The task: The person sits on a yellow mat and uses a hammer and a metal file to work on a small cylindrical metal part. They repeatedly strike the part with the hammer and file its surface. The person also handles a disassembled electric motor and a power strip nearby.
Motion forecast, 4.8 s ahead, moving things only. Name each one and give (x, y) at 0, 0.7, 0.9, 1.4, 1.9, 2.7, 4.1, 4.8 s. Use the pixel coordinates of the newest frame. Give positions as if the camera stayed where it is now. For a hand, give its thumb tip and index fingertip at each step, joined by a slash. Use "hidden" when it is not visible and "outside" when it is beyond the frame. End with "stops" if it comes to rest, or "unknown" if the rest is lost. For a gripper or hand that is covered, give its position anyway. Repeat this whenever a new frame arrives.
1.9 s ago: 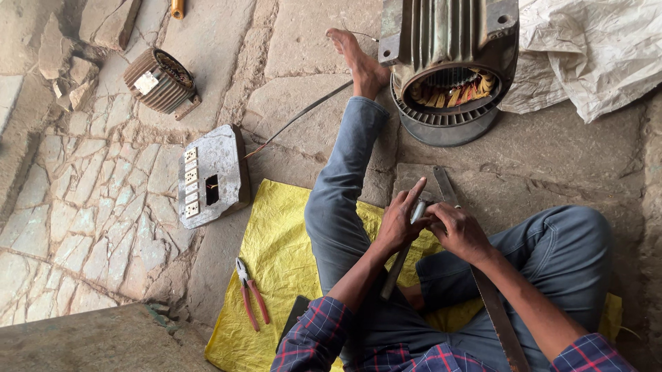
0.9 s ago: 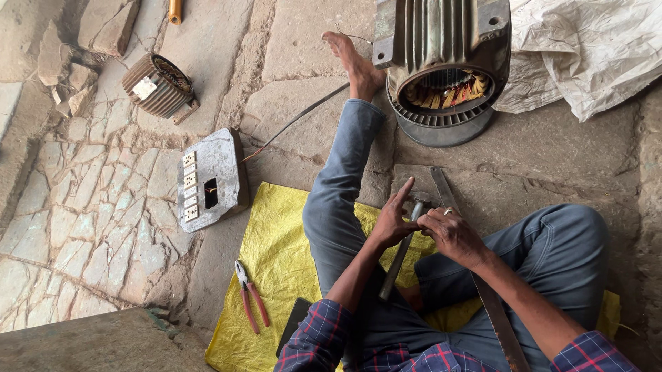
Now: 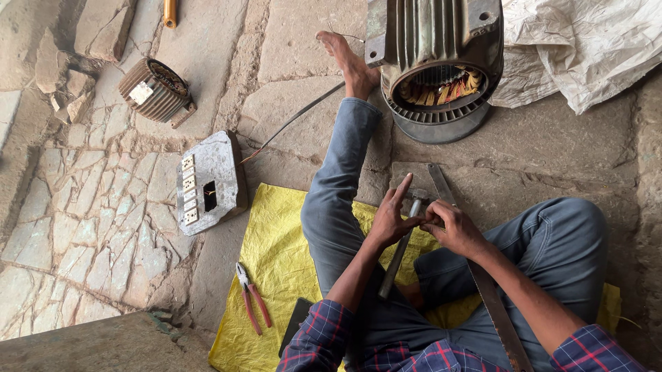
left hand: (422, 223)/(409, 174) (425, 221)/(408, 173) (422, 223)/(409, 174) (420, 225)/(415, 176) (424, 228)/(415, 178) (422, 222)/(413, 185) (423, 224)/(419, 188) (423, 223)/(419, 188)

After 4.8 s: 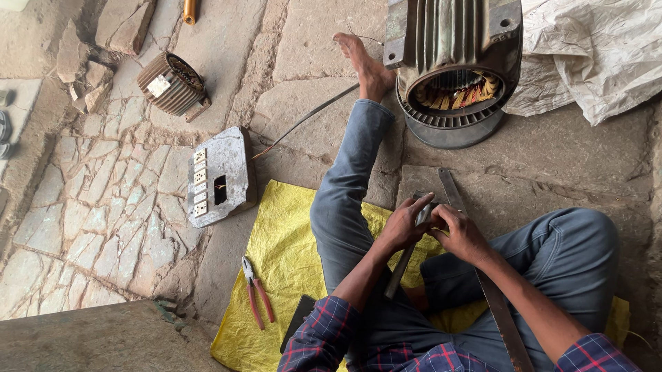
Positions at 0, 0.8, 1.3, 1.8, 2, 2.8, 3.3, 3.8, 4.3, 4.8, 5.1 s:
left hand: (433, 228)/(431, 192) (433, 230)/(430, 191) (432, 230)/(426, 189) (432, 223)/(420, 185) (431, 223)/(421, 184) (431, 228)/(424, 185) (435, 231)/(427, 189) (433, 228)/(428, 192) (433, 222)/(423, 186) (434, 219)/(421, 183) (431, 218)/(420, 180)

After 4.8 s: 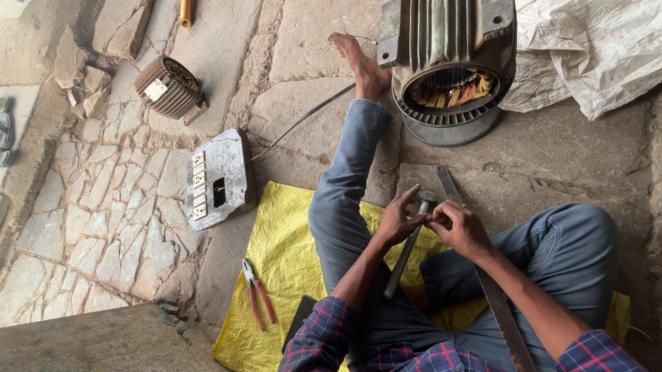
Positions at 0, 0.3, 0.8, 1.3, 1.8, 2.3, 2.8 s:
left hand: (432, 218)/(418, 183) (429, 217)/(417, 179) (430, 217)/(418, 177) (429, 217)/(419, 178) (428, 221)/(424, 179) (428, 215)/(421, 178) (385, 186)/(375, 161)

